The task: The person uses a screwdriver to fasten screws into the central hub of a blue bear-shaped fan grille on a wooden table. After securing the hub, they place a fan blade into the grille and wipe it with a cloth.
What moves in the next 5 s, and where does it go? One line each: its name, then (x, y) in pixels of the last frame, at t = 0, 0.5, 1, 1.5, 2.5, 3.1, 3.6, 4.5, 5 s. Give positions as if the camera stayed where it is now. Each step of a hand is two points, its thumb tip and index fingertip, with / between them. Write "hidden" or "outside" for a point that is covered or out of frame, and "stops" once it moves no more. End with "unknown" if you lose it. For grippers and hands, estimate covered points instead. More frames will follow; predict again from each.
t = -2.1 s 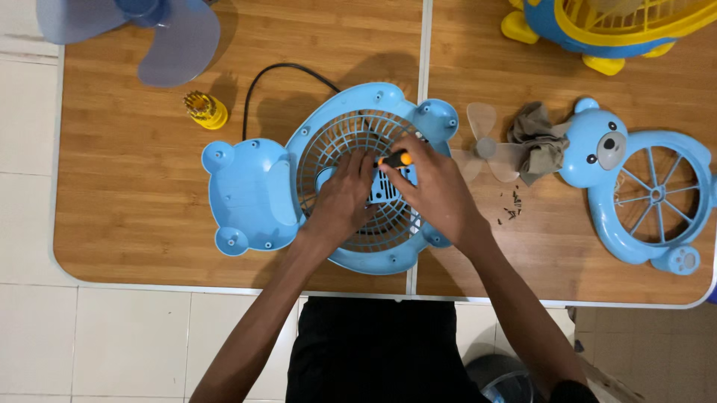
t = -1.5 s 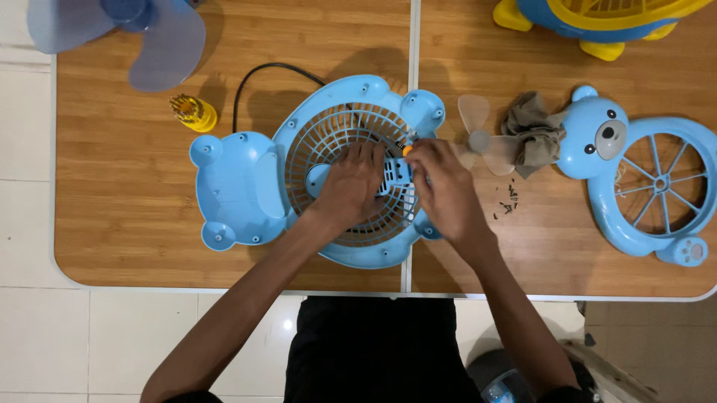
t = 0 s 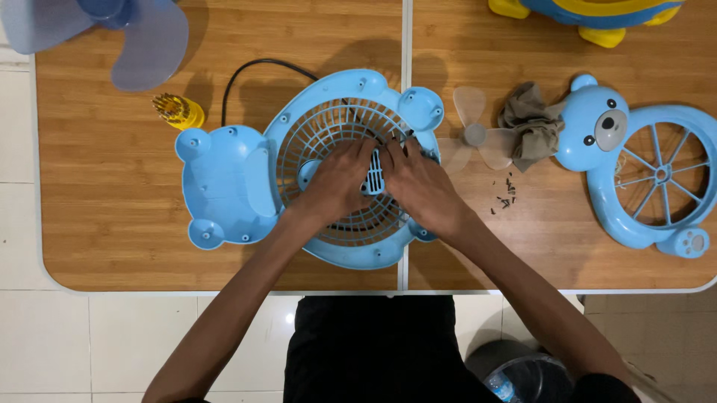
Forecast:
black and orange screwdriver: hidden hidden hidden (385, 136) (357, 141) (358, 153) hidden hidden hidden
left hand: (368, 202)/(373, 151) (343, 204)/(344, 157) (347, 204)/(344, 158) (350, 204)/(345, 154) (347, 202)/(343, 155) (348, 203)/(342, 156) (349, 201)/(343, 156) stops
right hand: (406, 177)/(392, 152) (384, 201)/(371, 145) (380, 202)/(366, 144) (374, 150)/(382, 124) (343, 159)/(359, 130) (364, 163)/(365, 140) (352, 155)/(366, 133) (346, 156)/(370, 130) (340, 152)/(351, 132)

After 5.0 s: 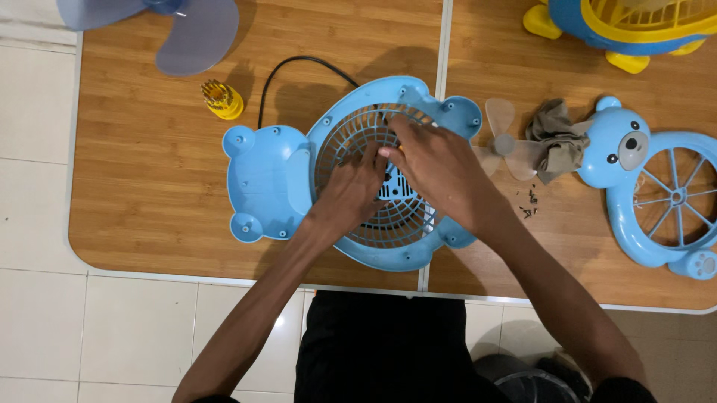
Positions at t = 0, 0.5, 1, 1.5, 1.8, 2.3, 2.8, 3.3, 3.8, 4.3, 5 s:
black and orange screwdriver: hidden (399, 163) (411, 148) (404, 162) (429, 151) (410, 144) stops
left hand: (383, 206)/(380, 159) (383, 205)/(382, 158) (380, 206)/(381, 161) (386, 205)/(388, 159) (386, 206)/(384, 156) (387, 204)/(385, 156) (384, 204)/(384, 154) (389, 203)/(386, 155) (389, 203)/(384, 161) (392, 202)/(387, 154) (394, 207)/(390, 147)
right hand: (385, 152)/(398, 134) (387, 172)/(394, 154) (394, 155)/(418, 139) (388, 171)/(402, 153) (432, 153)/(429, 137) (409, 206)/(410, 155) (418, 211)/(404, 149) (413, 206)/(401, 145) (411, 207)/(402, 154) (413, 204)/(401, 155) (413, 203)/(402, 148)

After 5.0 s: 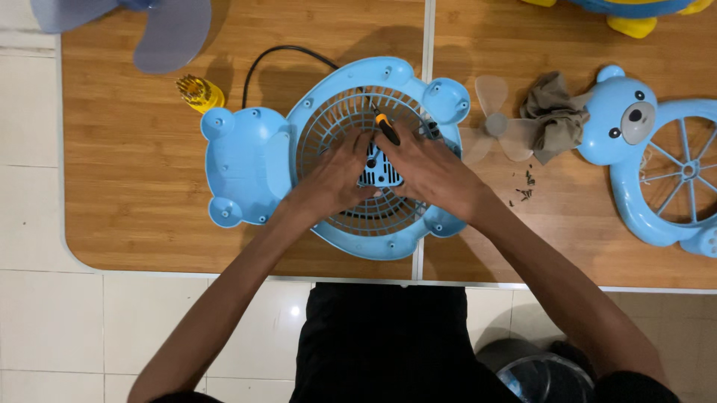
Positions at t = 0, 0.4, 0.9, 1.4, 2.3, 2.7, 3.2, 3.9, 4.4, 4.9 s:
black and orange screwdriver: (385, 127) (386, 123) (410, 183) (385, 177) (379, 177) (376, 177) (375, 177) (374, 177) (377, 176) (421, 118)
right hand: (397, 191)/(380, 135) (388, 195)/(376, 129) (415, 203)/(414, 175) (388, 187)/(391, 167) (391, 189)/(381, 167) (383, 186)/(390, 172) (372, 172)/(400, 165) (401, 186)/(392, 173) (403, 192)/(389, 171) (435, 151)/(427, 135)

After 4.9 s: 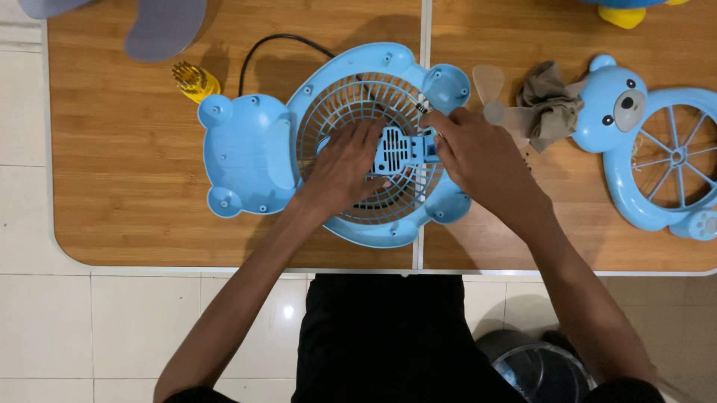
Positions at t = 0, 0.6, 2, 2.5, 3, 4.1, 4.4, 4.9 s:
black and orange screwdriver: (425, 110) (409, 122) (407, 121) (414, 115) (411, 121) (413, 124) (422, 120) (563, 131)
blue bear-shaped rear fan grille housing: (342, 149) (345, 147) (343, 146) (350, 145) (344, 147) (343, 149) (352, 149) (371, 150)
left hand: (385, 187)/(382, 123) (389, 178)/(396, 132) (390, 183)/(397, 130) (402, 178)/(401, 128) (400, 174)/(403, 133) (396, 177)/(403, 139) (403, 171)/(403, 133) (462, 129)/(461, 122)
right hand: (439, 143)/(431, 126) (421, 150)/(421, 141) (411, 171)/(412, 138) (431, 146)/(424, 134) (421, 161)/(421, 145) (418, 168)/(419, 139) (423, 151)/(423, 134) (550, 152)/(540, 141)

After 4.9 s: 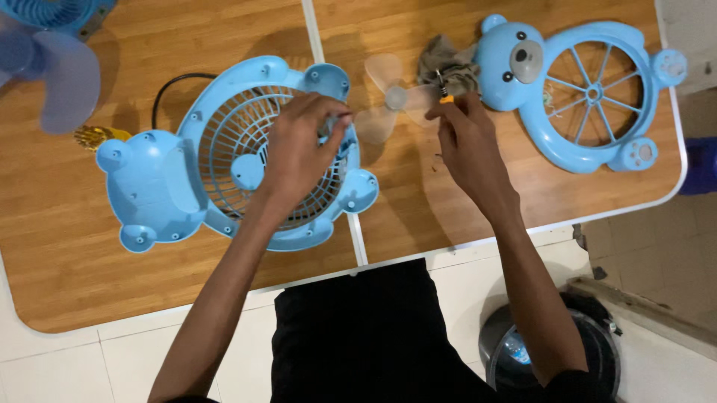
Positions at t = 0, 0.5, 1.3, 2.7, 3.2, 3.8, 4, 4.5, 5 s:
black and orange screwdriver: (446, 98) (462, 127) (454, 116) (296, 125) (298, 124) (300, 128) (303, 127) (301, 124) (309, 128)
left hand: (345, 123)/(342, 117) (415, 156)/(426, 138) (427, 150)/(429, 140) (283, 167)/(284, 165) (284, 172)/(280, 164) (289, 166)/(283, 156) (288, 164)/(284, 161) (294, 195)/(272, 153) (278, 187)/(274, 157)
right hand: (442, 121)/(430, 114) (445, 151)/(449, 138) (437, 131)/(442, 126) (300, 156)/(303, 148) (301, 156)/(305, 148) (303, 156)/(307, 147) (304, 155)/(308, 148) (301, 153)/(304, 147) (311, 155)/(314, 150)

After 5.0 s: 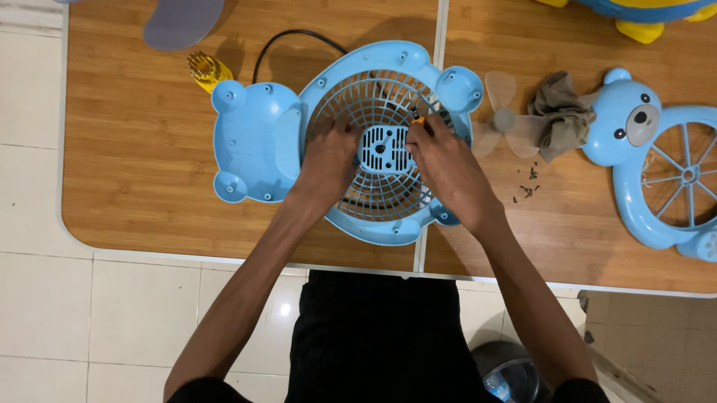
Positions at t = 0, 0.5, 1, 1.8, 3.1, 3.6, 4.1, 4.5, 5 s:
black and orange screwdriver: (419, 120) (400, 121) (339, 120) (342, 120) (339, 116) (348, 117) stops
left hand: (352, 166)/(360, 135) (337, 165)/(351, 143) (310, 148)/(306, 122) (338, 144)/(324, 140) (304, 136)/(285, 107) stops
right hand: (409, 148)/(414, 143) (386, 145)/(396, 141) (335, 153)/(341, 144) (329, 143)/(334, 136) (335, 151)/(335, 143) (339, 169)/(333, 135) (351, 180)/(348, 131) (347, 179)/(337, 134) (348, 178)/(346, 138)

